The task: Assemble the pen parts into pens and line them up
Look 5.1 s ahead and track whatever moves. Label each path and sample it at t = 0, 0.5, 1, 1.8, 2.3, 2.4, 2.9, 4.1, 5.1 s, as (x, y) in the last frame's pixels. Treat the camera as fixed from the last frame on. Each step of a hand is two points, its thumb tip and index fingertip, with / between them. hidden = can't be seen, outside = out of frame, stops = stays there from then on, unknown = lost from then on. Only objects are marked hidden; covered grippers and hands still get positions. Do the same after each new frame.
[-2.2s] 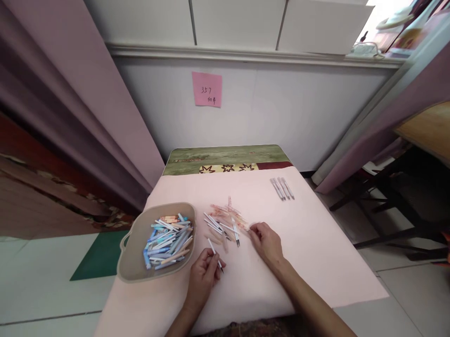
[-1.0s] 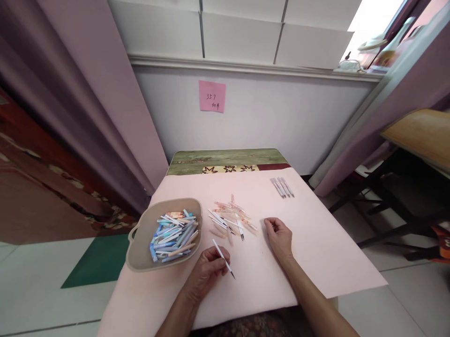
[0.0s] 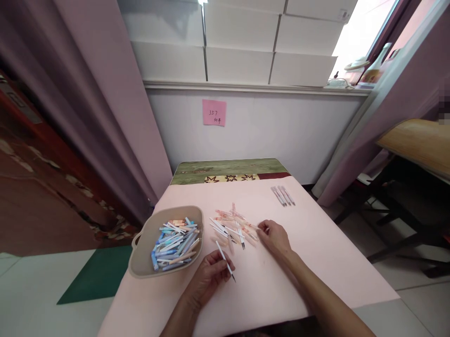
white pen refill: (225, 261) (226, 257) (224, 260) (224, 258) (225, 258) (225, 256) (223, 250) (223, 250) (230, 247)
translucent pen barrel: hidden hidden hidden hidden hidden hidden hidden (246, 249) (263, 255)
pink pen part: (253, 227) (260, 224) (256, 224) (233, 217) hidden hidden hidden hidden hidden
left hand: (229, 263)/(229, 262) (227, 258)/(230, 255) (228, 263)/(227, 262) (227, 261)/(228, 261) (228, 260)/(228, 259) (227, 258)/(228, 256) (225, 256)/(229, 251) (226, 251)/(228, 249) (238, 246)/(235, 247)
right hand: (262, 230)/(261, 231) (265, 228)/(266, 229) (262, 228)/(263, 226) (239, 220)/(237, 220) (256, 215)/(253, 216) (263, 219)/(260, 222) (255, 231)/(253, 233) (245, 248)/(244, 250) (261, 255)/(261, 255)

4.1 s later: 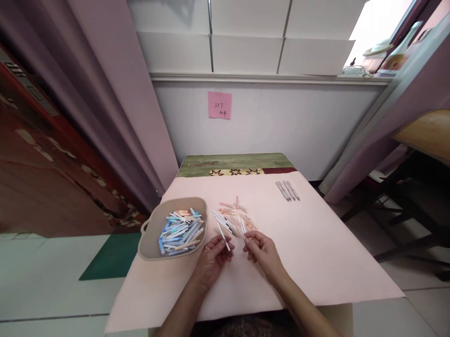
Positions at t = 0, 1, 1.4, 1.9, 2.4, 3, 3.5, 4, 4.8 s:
white pen refill: (224, 239) (231, 236) (231, 236) (227, 244) (241, 247) hidden hidden hidden hidden
translucent pen barrel: (246, 239) (263, 245) (262, 248) (244, 259) (247, 256) (231, 248) (228, 250) (231, 253) (236, 256)
pink pen top: hidden hidden hidden hidden hidden (254, 228) (261, 229) (266, 237) (256, 245)
left hand: (227, 240)/(230, 238) (239, 235)/(236, 236) (240, 236)/(238, 237) (235, 245)/(232, 248) (246, 253)/(244, 247) (231, 245)/(234, 239) (239, 248)/(235, 246) (239, 253)/(238, 251) (244, 257)/(245, 252)
right hand: (245, 238)/(244, 240) (261, 245)/(261, 245) (258, 248)/(258, 248) (243, 262)/(241, 260) (245, 258)/(241, 255) (259, 234)/(259, 235) (266, 232)/(264, 230) (274, 233)/(270, 235) (264, 240)/(260, 238)

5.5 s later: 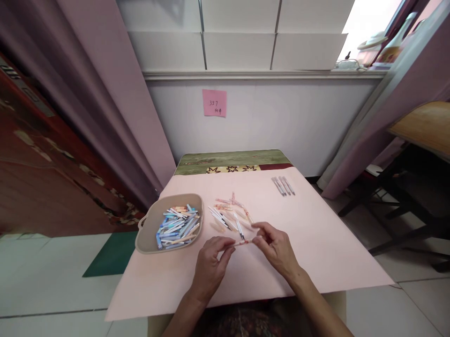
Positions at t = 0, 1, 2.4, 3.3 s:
pink pen top: (245, 242) (244, 246) (245, 248) (229, 230)
left hand: (233, 248)/(237, 244) (231, 250)/(234, 246) (233, 251)/(238, 254) (236, 241)/(235, 241)
right hand: (253, 239)/(254, 233) (251, 244)/(252, 249) (248, 248)/(251, 251) (236, 256)/(239, 257)

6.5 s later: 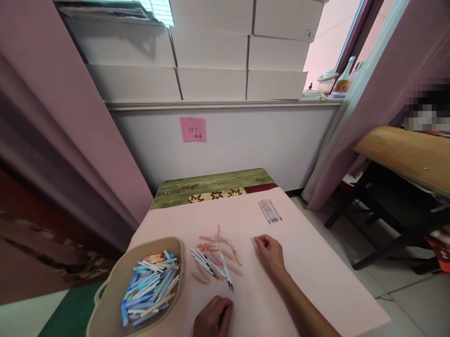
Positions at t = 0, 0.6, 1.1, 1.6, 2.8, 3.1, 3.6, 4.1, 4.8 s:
white pen refill: hidden hidden hidden hidden hidden (237, 249) (251, 262) (225, 293) (209, 308)
right hand: (259, 236)/(258, 243) (250, 258)/(250, 262) (249, 258)/(249, 261) (225, 260)/(223, 262) (215, 268)/(216, 265) (240, 260)/(239, 264) (255, 263)/(253, 263) (231, 300)/(229, 297) (237, 275)/(236, 277)

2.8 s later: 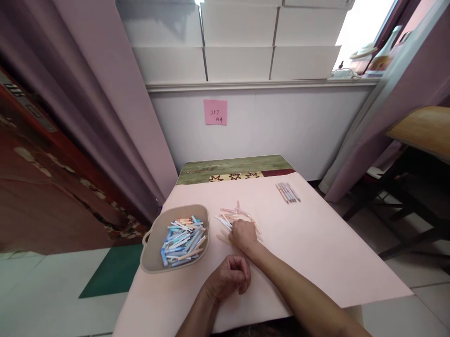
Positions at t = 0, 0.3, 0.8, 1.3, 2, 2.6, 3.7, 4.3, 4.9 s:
white pen refill: hidden (257, 215) (270, 227) (246, 247) (234, 254) (239, 251) (239, 233) (250, 241) hidden
translucent pen barrel: hidden hidden hidden hidden (253, 234) (253, 236) (256, 250) (257, 248) (237, 250)
left hand: (244, 278)/(246, 279) (239, 256)/(240, 261) (240, 249)/(237, 252) (247, 252)/(248, 250) (235, 252)/(232, 249) (239, 249)/(239, 248) (243, 232)/(243, 232) (257, 248)/(255, 240) (238, 252)/(241, 245)
right hand: (236, 230)/(235, 229) (260, 224)/(258, 228) (273, 226)/(271, 228) (252, 252)/(249, 251) (257, 236)/(255, 238) (255, 240)/(255, 238) (259, 253)/(256, 252) (259, 251)/(256, 248) (264, 233)/(261, 235)

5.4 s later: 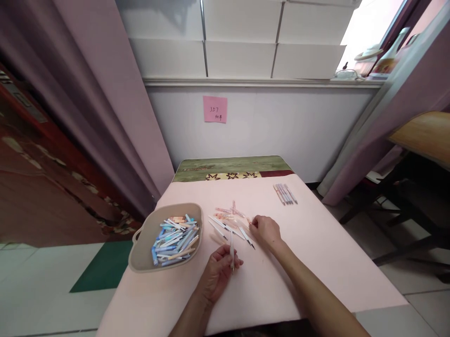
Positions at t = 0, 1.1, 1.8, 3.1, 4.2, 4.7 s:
translucent pen barrel: (232, 258) (236, 266) (234, 261) (234, 262) stops
pink pen top: (249, 221) (252, 226) (246, 223) (237, 233) stops
left hand: (233, 257)/(232, 251) (238, 263)/(240, 260) (234, 259)/(234, 253) (235, 260)/(235, 255) stops
right hand: (253, 225)/(253, 228) (252, 222)/(250, 222) (255, 229)/(252, 227) (234, 225)/(237, 232) (235, 244)/(230, 244) (236, 244)/(231, 248)

